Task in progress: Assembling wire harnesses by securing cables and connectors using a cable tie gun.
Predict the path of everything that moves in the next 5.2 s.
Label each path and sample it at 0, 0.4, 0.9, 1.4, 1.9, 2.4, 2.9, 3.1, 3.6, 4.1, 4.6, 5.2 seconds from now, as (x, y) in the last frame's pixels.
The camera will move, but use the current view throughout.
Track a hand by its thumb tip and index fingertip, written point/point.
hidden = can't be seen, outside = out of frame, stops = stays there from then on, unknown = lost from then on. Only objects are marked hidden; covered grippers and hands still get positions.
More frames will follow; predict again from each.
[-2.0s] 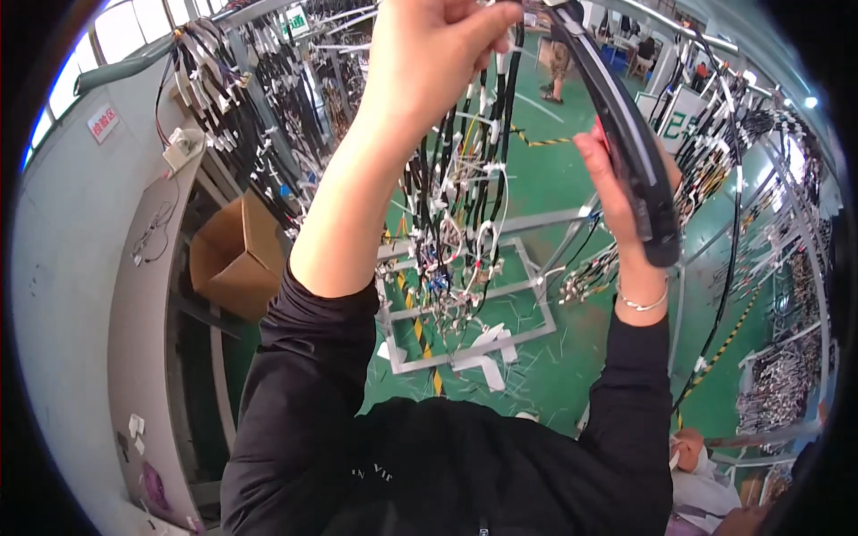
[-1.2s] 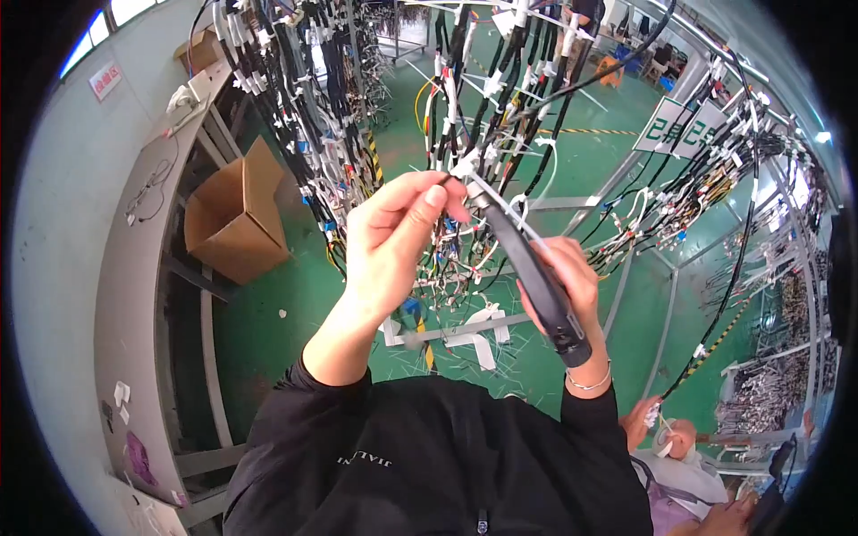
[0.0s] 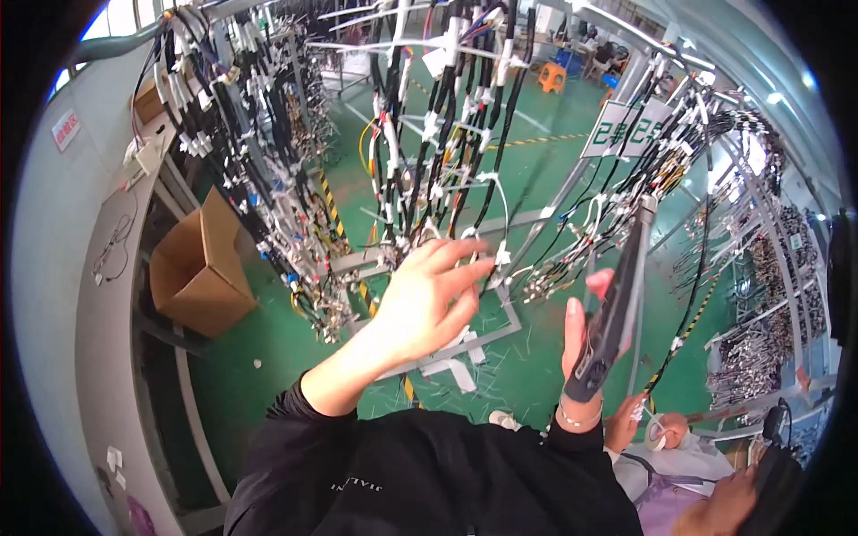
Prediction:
black and red cable tie gun: (614, 306) (571, 208) (657, 173) (651, 137) (671, 142) (530, 186) (560, 326) (557, 292) (521, 299) (538, 289) (535, 297) (527, 373)
black wire harness with white ties: (483, 167) (480, 97) (507, 79) (498, 68) (510, 69) (440, 50) (439, 208) (412, 201) (410, 204) (420, 197) (415, 234) (432, 311)
left hand: (468, 291)/(490, 260) (492, 109)/(492, 103) (513, 110)/(520, 91) (491, 108)/(501, 73) (495, 116)/(512, 79) (429, 93)/(435, 72) (427, 228)/(451, 210) (396, 220)/(426, 216) (389, 226)/(420, 220) (402, 218)/(431, 212) (410, 227)/(451, 226) (431, 331)/(452, 318)
right hand: (573, 296)/(598, 284) (558, 211)/(574, 184) (619, 204)/(620, 147) (635, 186)/(617, 139) (635, 192)/(623, 143) (544, 207)/(556, 181) (540, 323)/(560, 294) (555, 302)/(567, 272) (491, 323)/(504, 273) (503, 302)/(514, 272) (502, 291)/(526, 272) (497, 370)/(503, 347)

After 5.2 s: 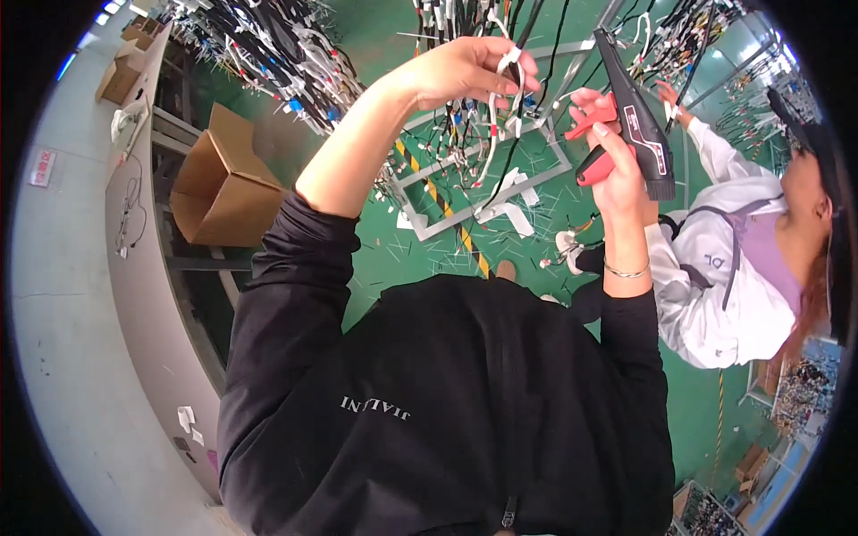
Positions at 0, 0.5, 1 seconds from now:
black and red cable tie gun: (630, 123) (634, 146) (609, 155)
black wire harness with white ties: (513, 60) (522, 64) (536, 50)
left hand: (517, 82)/(536, 69) (530, 70)/(546, 68) (536, 40)/(551, 37)
right hand: (598, 123)/(598, 97) (605, 144)/(604, 121) (604, 159)/(587, 145)

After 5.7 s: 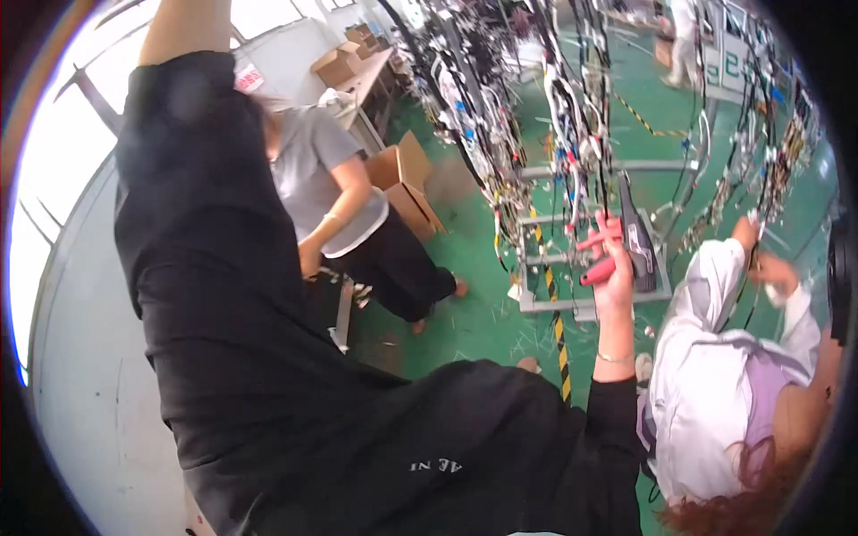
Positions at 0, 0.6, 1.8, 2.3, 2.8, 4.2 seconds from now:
black and red cable tie gun: (630, 244) (631, 247) (581, 291) (580, 271) (575, 296) (600, 235)
right hand: (611, 238)/(608, 222) (612, 241)/(605, 216) (573, 282)/(570, 288) (553, 254)/(557, 258) (559, 289)/(573, 292) (583, 240)/(593, 231)

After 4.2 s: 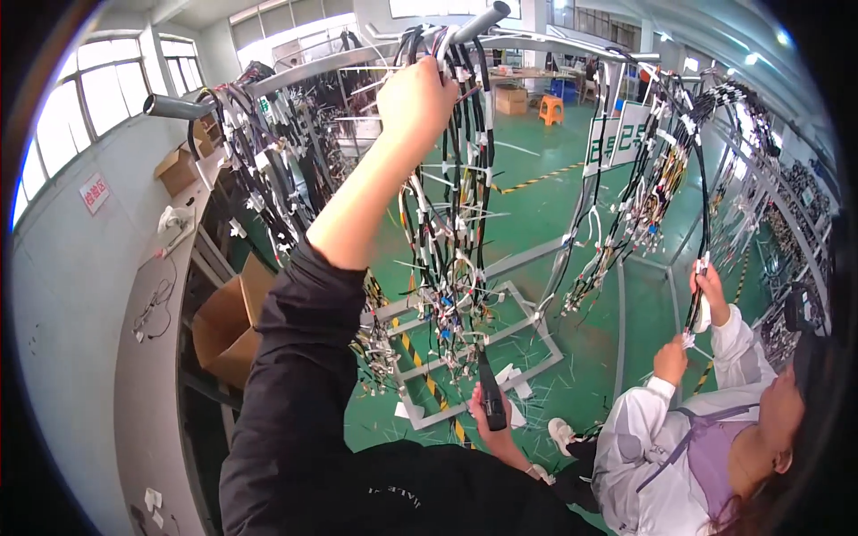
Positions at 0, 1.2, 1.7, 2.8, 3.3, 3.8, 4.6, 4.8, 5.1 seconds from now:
black and red cable tie gun: (489, 391) (694, 201) (687, 212) (604, 55) (537, 313) (504, 252) (525, 252) (529, 277) (506, 401)
black wire harness with yellow loop: (449, 147) (595, 268) (596, 271) (528, 88) (427, 202) (401, 200) (404, 199) (417, 215) (435, 358)
left hand: (454, 78)/(428, 72) (594, 55)/(578, 64) (584, 96)/(567, 113) (471, 62)/(474, 75) (420, 213)/(429, 199) (386, 215)/(405, 203) (396, 217)/(408, 199) (400, 227)/(428, 235) (427, 354)/(449, 363)
right hand: (471, 403)/(480, 388) (663, 193)/(645, 142) (630, 245)/(637, 177) (558, 62)/(549, 53) (513, 334)/(509, 301) (483, 283)/(469, 243) (499, 277)/(504, 254) (500, 292)/(520, 276) (510, 404)/(516, 384)

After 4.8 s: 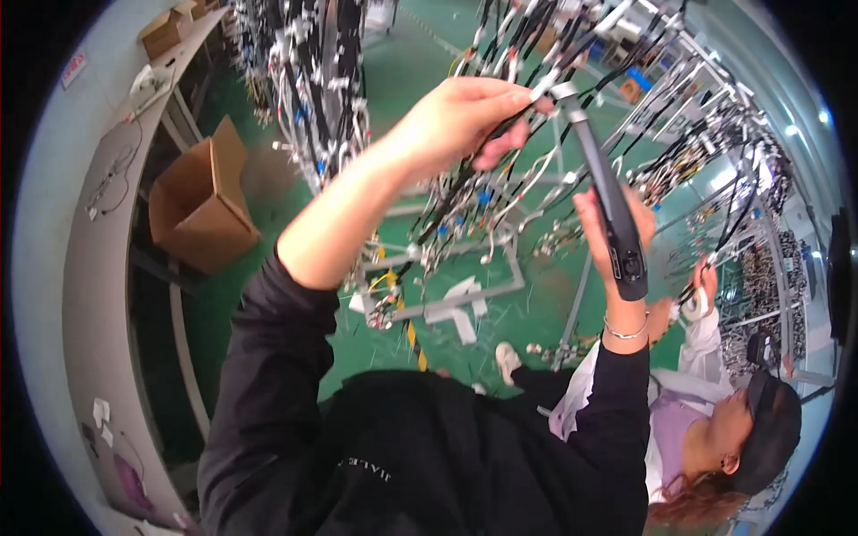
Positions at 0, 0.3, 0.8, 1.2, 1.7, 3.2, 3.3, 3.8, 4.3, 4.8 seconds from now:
black and red cable tie gun: (610, 201) (527, 315) (525, 400) (530, 419) (527, 411) (501, 440) (505, 436) (480, 443) (476, 447) (484, 477)
black wire harness with yellow loop: (539, 94) (463, 253) (480, 308) (489, 330) (464, 338) (453, 380) (437, 367) (418, 325) (447, 371) (438, 365)
left hand: (517, 98)/(537, 119) (457, 247)/(476, 261) (474, 330)/(482, 313) (473, 346)/(477, 329) (462, 338)/(478, 349) (445, 401)/(451, 384) (431, 407)/(441, 389) (412, 376)/(411, 374) (424, 416)/(424, 402) (436, 454)/(439, 449)
right hand: (577, 204)/(599, 196) (530, 319)/(542, 300) (504, 405)/(516, 379) (519, 423)/(533, 397) (515, 415)/(530, 402) (492, 446)/(505, 438) (490, 443)/(504, 430) (462, 451)/(466, 443) (459, 453)/(456, 442) (460, 484)/(469, 469)

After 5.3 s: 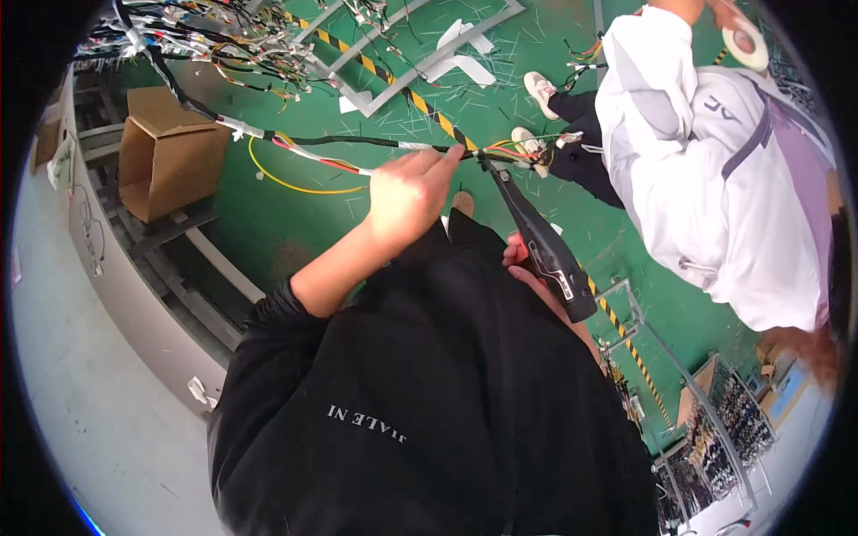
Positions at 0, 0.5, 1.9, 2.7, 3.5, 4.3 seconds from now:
black and red cable tie gun: (544, 248) (546, 241) (564, 258) (651, 12) hidden (698, 36)
black wire harness with yellow loop: (282, 139) (293, 132) (298, 118) (153, 43) stops
left hand: (445, 172)/(456, 150) (449, 173)/(461, 152) (449, 230)/(435, 229) outside (563, 5)/(577, 28) (495, 2)/outside
right hand: (506, 273)/(506, 238) (508, 263)/(508, 235) (519, 266)/(541, 220) (594, 67)/(576, 13) (763, 193)/(753, 77) (693, 60)/(663, 8)

